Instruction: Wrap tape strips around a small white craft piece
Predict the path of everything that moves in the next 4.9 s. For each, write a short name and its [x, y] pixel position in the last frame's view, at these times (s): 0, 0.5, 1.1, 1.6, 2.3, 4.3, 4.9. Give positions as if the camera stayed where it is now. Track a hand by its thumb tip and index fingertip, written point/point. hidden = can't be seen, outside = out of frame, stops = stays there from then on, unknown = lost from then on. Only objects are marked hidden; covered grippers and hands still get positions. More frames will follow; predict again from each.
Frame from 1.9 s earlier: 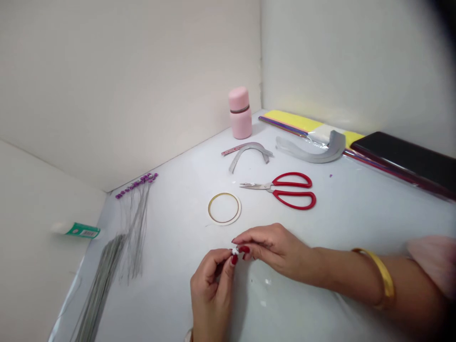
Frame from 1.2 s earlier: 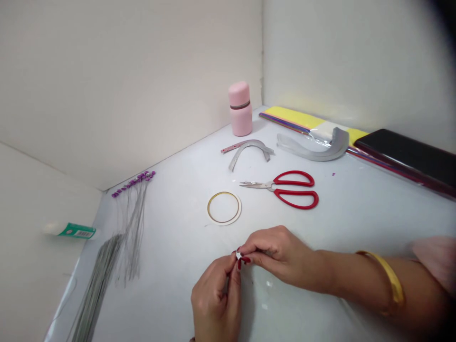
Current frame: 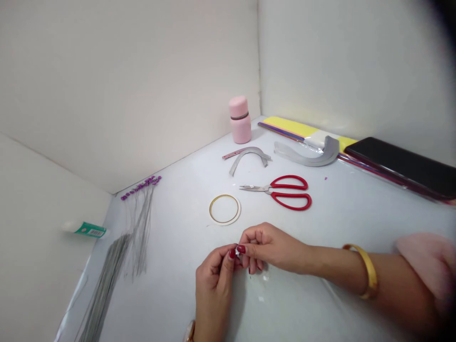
small white craft piece: [237, 253] [238, 257] [220, 253] [212, 251] [211, 249] hidden hidden
left hand: [232, 251]/[241, 248] [240, 261]/[244, 251] [221, 255]/[224, 247] [214, 252]/[213, 248] [210, 251]/[210, 244] unknown
right hand: [237, 247]/[245, 258] [235, 256]/[244, 261] [234, 230]/[227, 225] [218, 221]/[218, 225] [224, 226]/[215, 226] outside outside

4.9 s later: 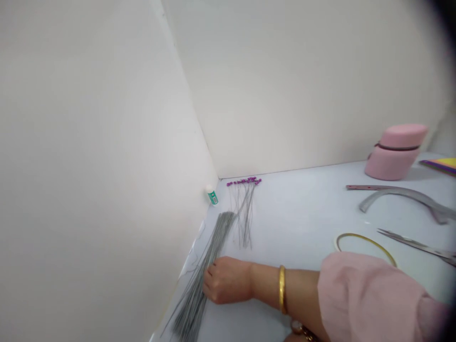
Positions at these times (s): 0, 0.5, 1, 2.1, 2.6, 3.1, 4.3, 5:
small white craft piece: hidden hidden hidden [362, 275] [360, 280] [359, 285] [361, 284] [361, 280]
right hand: [209, 285]/[215, 290] [205, 295]/[212, 297] [303, 234]/[312, 243] [398, 293]/[404, 309] [407, 294]/[402, 302] [395, 299]/[383, 305] [399, 301]/[371, 294] [403, 301]/[377, 295]

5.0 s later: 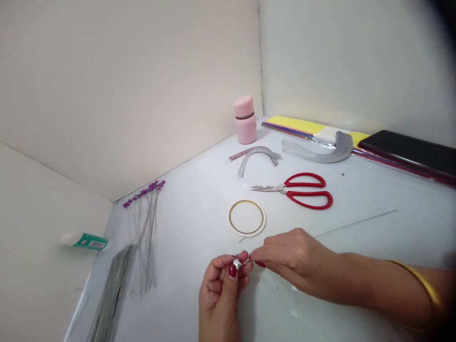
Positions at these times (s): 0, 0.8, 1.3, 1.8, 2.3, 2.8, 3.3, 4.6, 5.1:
small white craft piece: [237, 264] [254, 271] [257, 274] [254, 271] [254, 278] [250, 268] [247, 270] [254, 272] [255, 274]
single thin grey floral wire: [320, 235] [324, 244] [324, 240] [323, 241] [322, 245] [325, 241] [321, 240] [315, 234] [308, 233]
left hand: [238, 262]/[235, 260] [257, 274]/[252, 269] [260, 277]/[257, 275] [261, 276]/[252, 268] [260, 279]/[254, 285] [254, 272]/[245, 265] [254, 271]/[246, 266] [261, 274]/[254, 272] [263, 276]/[256, 276]
right hand: [265, 262]/[252, 267] [262, 269]/[252, 281] [264, 274]/[257, 289] [263, 269]/[253, 277] [265, 280]/[255, 290] [264, 266]/[250, 273] [269, 269]/[264, 283] [278, 272]/[276, 281] [275, 273]/[275, 283]

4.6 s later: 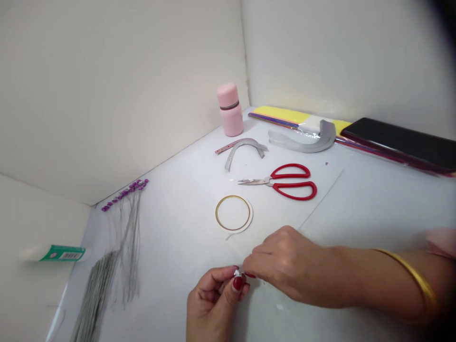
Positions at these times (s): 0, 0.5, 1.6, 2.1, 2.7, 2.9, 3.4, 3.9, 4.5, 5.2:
single thin grey floral wire: [299, 228] [292, 227] [294, 226] [293, 227] [293, 227] [292, 227] [292, 227] [292, 227] [292, 228] [286, 222]
left hand: [245, 275]/[239, 273] [247, 277]/[242, 276] [244, 275]/[240, 272] [247, 275]/[242, 276] [247, 277]/[243, 276] [247, 277]/[244, 278] [248, 276]/[245, 277] [249, 278]/[247, 278] [250, 279]/[249, 279] [245, 272]/[239, 270]
right hand: [263, 270]/[261, 279] [261, 270]/[261, 281] [268, 273]/[262, 279] [266, 278]/[259, 282] [264, 277]/[258, 281] [265, 278]/[259, 282] [264, 277]/[257, 282] [265, 279]/[259, 283] [265, 279]/[259, 283] [252, 268]/[257, 274]

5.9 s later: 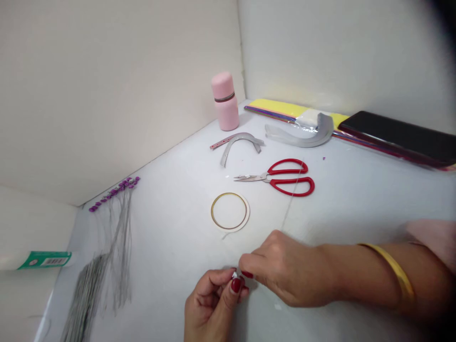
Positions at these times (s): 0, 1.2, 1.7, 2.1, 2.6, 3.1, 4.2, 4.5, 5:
single thin grey floral wire: [286, 219] [282, 224] [282, 226] [282, 227] [281, 226] [281, 223] [280, 225] [279, 224] [273, 224]
left hand: [243, 276]/[237, 276] [254, 282]/[253, 288] [247, 280]/[240, 277] [246, 278]/[238, 278] [249, 282]/[242, 286] [242, 277]/[232, 275] [247, 281]/[239, 278] [247, 280]/[240, 280] [248, 279]/[244, 285]
right hand: [259, 277]/[256, 281] [239, 273]/[251, 287] [235, 264]/[256, 281] [235, 267]/[256, 285] [237, 277]/[256, 297] [236, 260]/[258, 273] [238, 274]/[254, 291] [240, 278]/[256, 295] [244, 284]/[255, 300]

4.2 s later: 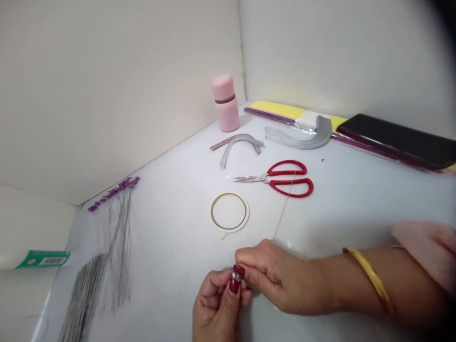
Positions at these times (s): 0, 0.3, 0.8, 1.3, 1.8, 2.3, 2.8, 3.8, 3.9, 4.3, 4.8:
small white craft piece: [235, 276] [236, 277] [236, 276] [236, 275] [239, 280] [239, 279] [239, 279] [228, 273] [227, 273] [226, 273] [232, 292]
single thin grey floral wire: [279, 225] [278, 224] [272, 224] [284, 220] [286, 218] [277, 219] [276, 222] [274, 217] [277, 215] [284, 214] [282, 221]
left hand: [246, 280]/[239, 278] [246, 280]/[239, 280] [247, 278]/[243, 285] [244, 277]/[237, 275] [248, 284]/[242, 283] [247, 282]/[239, 281] [247, 281]/[242, 284] [236, 271]/[228, 272] [236, 270]/[228, 270] [234, 277]/[226, 269] [233, 281]/[228, 271]
right hand: [237, 274]/[253, 290] [239, 277]/[255, 294] [243, 283]/[254, 299] [237, 269]/[251, 293] [240, 276]/[258, 288] [244, 274]/[259, 296] [246, 279]/[259, 298] [244, 266]/[249, 278] [241, 258]/[250, 272] [239, 261]/[241, 271] [241, 274]/[229, 267]

